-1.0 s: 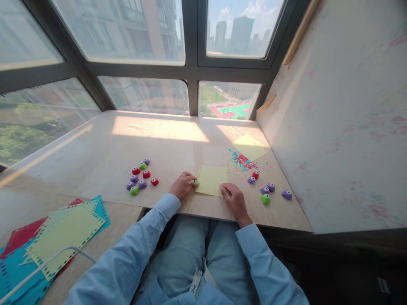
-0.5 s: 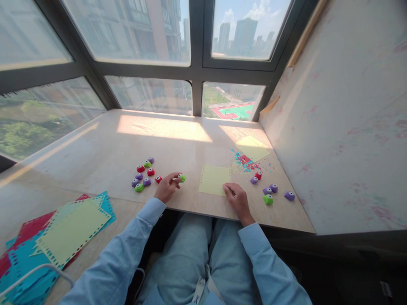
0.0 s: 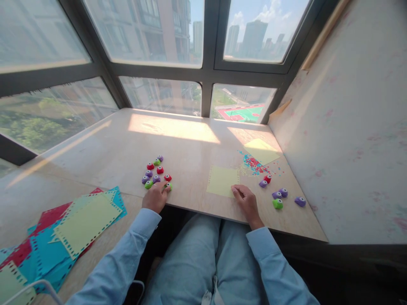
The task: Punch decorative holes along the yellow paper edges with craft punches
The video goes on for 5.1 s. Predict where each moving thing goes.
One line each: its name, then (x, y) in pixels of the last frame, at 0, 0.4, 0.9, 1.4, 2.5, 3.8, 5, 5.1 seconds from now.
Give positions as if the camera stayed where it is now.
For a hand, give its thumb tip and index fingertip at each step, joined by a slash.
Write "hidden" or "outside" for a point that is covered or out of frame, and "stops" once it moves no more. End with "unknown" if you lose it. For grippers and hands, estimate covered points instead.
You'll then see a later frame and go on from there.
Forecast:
left hand: (168, 186)/(167, 183) (163, 183)/(164, 180) (204, 192)/(204, 183) (213, 196)/(212, 185) (213, 186)/(214, 189) (237, 162)/(233, 163) (231, 193)/(231, 181) (231, 196)/(230, 183)
right hand: (234, 188)/(231, 189) (234, 188)/(232, 189) (235, 188)/(232, 186) (226, 191)/(227, 185) (231, 188)/(229, 185) (230, 188)/(230, 182) (256, 188)/(249, 190) (261, 190)/(253, 193)

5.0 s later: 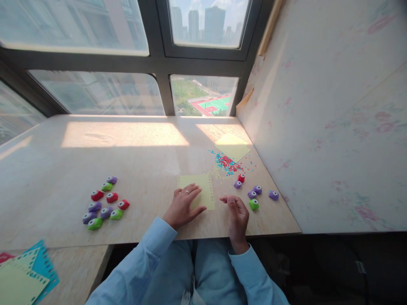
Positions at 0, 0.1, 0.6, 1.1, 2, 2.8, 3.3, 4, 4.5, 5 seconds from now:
green craft punch: (254, 205) (254, 205) (254, 205) (251, 203) (219, 199) (218, 200) (217, 201) (216, 202) (218, 200) (216, 204)
right hand: (230, 198)/(223, 201) (235, 200)/(228, 202) (255, 212)/(252, 214) (250, 204)/(252, 199) (222, 199)/(216, 193) (223, 201)/(215, 194) (222, 201)/(214, 195) (220, 204)/(215, 197) (222, 202)/(215, 196) (218, 207)/(215, 200)

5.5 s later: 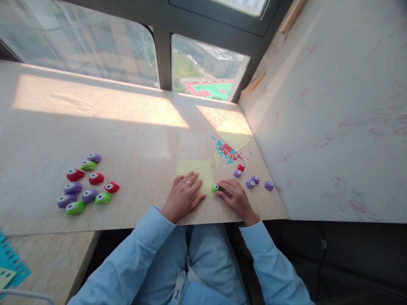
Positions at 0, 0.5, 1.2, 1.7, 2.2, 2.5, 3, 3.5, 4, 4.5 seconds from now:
right hand: (217, 192)/(214, 185) (220, 195)/(216, 189) (220, 193)/(216, 186) (220, 194)/(216, 187) (220, 194)/(215, 186) (219, 193)/(215, 186) (224, 183)/(222, 178) (211, 184)/(216, 183) (209, 184)/(218, 188) (210, 185)/(220, 186)

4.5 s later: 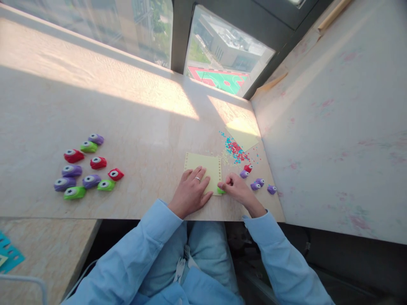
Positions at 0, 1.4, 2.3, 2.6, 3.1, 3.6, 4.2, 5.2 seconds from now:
green craft punch: (220, 190) (232, 178) (206, 203) (199, 202) (169, 182) (172, 185) (172, 185) (181, 181)
left hand: (212, 192)/(210, 180) (210, 191)/(208, 181) (204, 193)/(206, 186) (200, 203)/(199, 192) (167, 184)/(169, 178) (190, 207)/(194, 198) (193, 208)/(198, 201) (174, 182)/(182, 175)
right hand: (218, 183)/(226, 185) (235, 173)/(231, 173) (215, 205)/(209, 201) (210, 204)/(205, 200) (226, 196)/(225, 186) (229, 196)/(225, 188) (224, 186)/(218, 181) (224, 181)/(219, 183)

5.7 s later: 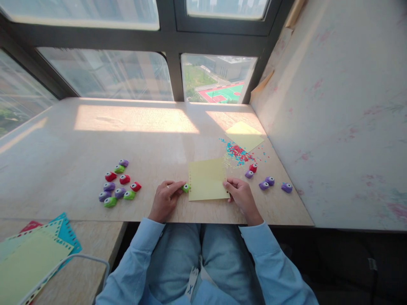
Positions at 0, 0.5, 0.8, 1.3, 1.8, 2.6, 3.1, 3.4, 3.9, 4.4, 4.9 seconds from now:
left hand: (180, 189)/(185, 182) (186, 192)/(186, 186) (187, 194)/(187, 188) (187, 196)/(187, 190) (186, 195)/(187, 189) (186, 194)/(187, 189) (185, 193)/(185, 183) (177, 186)/(177, 183) (187, 187)/(183, 194) (187, 190)/(186, 187) (188, 192)/(186, 189)
right hand: (223, 182)/(221, 185) (222, 182)/(218, 182) (222, 182)/(220, 181) (223, 182)/(221, 182) (222, 182)/(221, 183) (223, 183)/(223, 183) (228, 185)/(228, 179) (216, 191)/(212, 186) stops

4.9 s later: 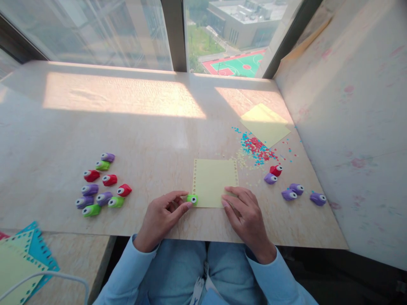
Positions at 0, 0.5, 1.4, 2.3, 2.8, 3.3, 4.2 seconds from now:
green craft punch: (192, 199) (192, 200) (194, 201) (194, 198) (186, 198) (178, 199) (136, 206)
left hand: (192, 203)/(189, 195) (190, 201)/(187, 193) (199, 193)/(179, 205) (196, 194)/(193, 193) unknown
right hand: (227, 202)/(221, 199) (232, 201)/(226, 198) (236, 201)/(232, 198) (238, 200)/(231, 198) (232, 201)/(225, 200) (233, 202)/(226, 199) (232, 204)/(227, 200)

